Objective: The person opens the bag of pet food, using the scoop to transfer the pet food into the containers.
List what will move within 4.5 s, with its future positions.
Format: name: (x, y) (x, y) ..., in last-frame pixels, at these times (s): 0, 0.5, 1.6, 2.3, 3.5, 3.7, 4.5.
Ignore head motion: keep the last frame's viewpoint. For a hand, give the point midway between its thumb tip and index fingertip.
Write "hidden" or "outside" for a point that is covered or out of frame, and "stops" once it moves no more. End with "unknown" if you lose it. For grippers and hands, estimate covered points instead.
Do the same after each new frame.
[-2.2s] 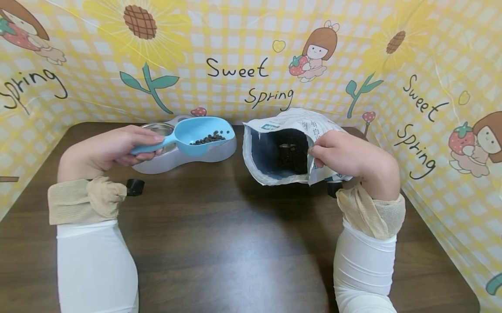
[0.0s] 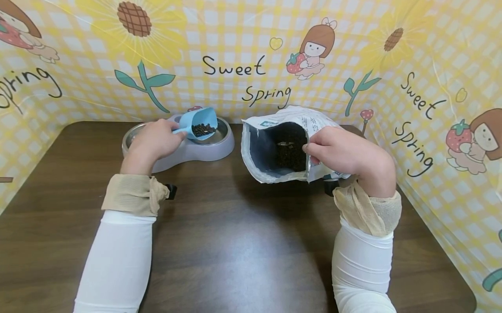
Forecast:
light blue plastic scoop: (196, 124) (197, 126) (196, 126) (196, 121) (203, 124) (209, 134) (257, 147)
left hand: (178, 132) (179, 131) (179, 134) (177, 131) (164, 138) (165, 147) (218, 154)
right hand: (306, 153) (303, 154) (308, 141) (306, 143) (306, 144) (305, 145) (301, 148)

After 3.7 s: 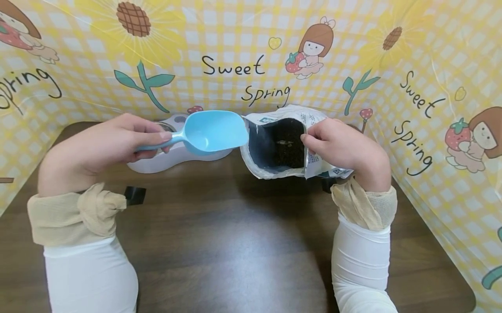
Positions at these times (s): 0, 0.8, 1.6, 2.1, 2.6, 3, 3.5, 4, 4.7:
light blue plastic scoop: (208, 133) (256, 146) (263, 152) (267, 152) (265, 151) (268, 156) (270, 156) (273, 156) (270, 145)
left hand: (165, 146) (218, 154) (245, 165) (247, 166) (248, 168) (248, 168) (252, 169) (248, 166) (232, 153)

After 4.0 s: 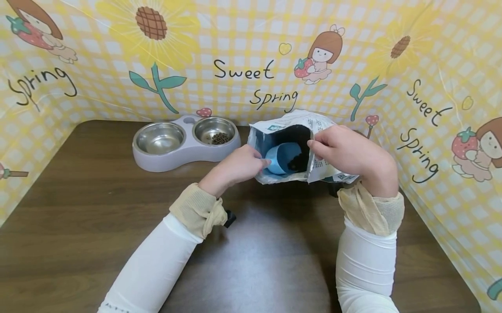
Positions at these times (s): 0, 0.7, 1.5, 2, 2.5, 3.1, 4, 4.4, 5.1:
light blue plastic scoop: (281, 158) (279, 147) (267, 147) (251, 149) (224, 140) (200, 125) (205, 125) (202, 122) (200, 120)
left hand: (256, 168) (241, 155) (223, 153) (202, 153) (175, 147) (169, 135) (188, 131) (186, 128) (183, 128)

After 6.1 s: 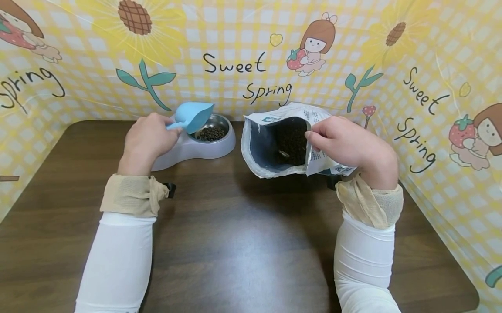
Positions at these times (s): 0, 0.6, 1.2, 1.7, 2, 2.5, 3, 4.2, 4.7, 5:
light blue plastic scoop: (191, 117) (182, 103) (205, 102) (209, 123) (219, 145) (245, 148) (259, 144) (265, 142) (269, 148) (270, 151)
left hand: (174, 126) (161, 123) (168, 124) (161, 140) (165, 154) (199, 154) (224, 154) (241, 152) (250, 162) (252, 166)

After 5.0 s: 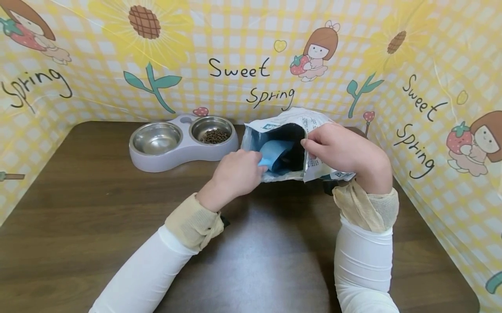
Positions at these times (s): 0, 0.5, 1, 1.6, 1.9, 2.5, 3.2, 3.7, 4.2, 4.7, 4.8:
light blue plastic scoop: (273, 154) (277, 155) (276, 146) (269, 145) (264, 146) (242, 145) (218, 143) (191, 140) (169, 129) (155, 131) (151, 131)
left hand: (255, 168) (247, 163) (238, 154) (223, 149) (217, 149) (188, 147) (162, 145) (136, 147) (120, 143) (108, 145) (106, 145)

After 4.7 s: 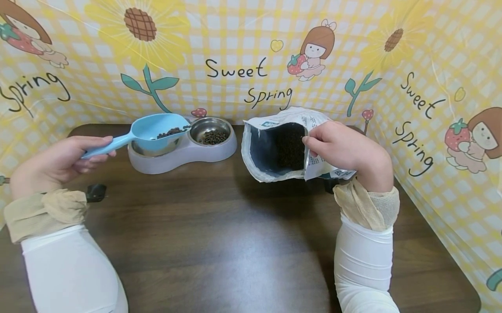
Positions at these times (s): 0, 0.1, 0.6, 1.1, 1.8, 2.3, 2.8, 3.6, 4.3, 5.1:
light blue plastic scoop: (153, 133) (149, 133) (140, 136) (138, 134) (141, 133) (141, 133) (141, 134) (135, 132) (140, 131) (132, 123)
left hand: (106, 147) (103, 148) (99, 149) (100, 148) (112, 144) (110, 145) (109, 145) (104, 139) (103, 140) (94, 136)

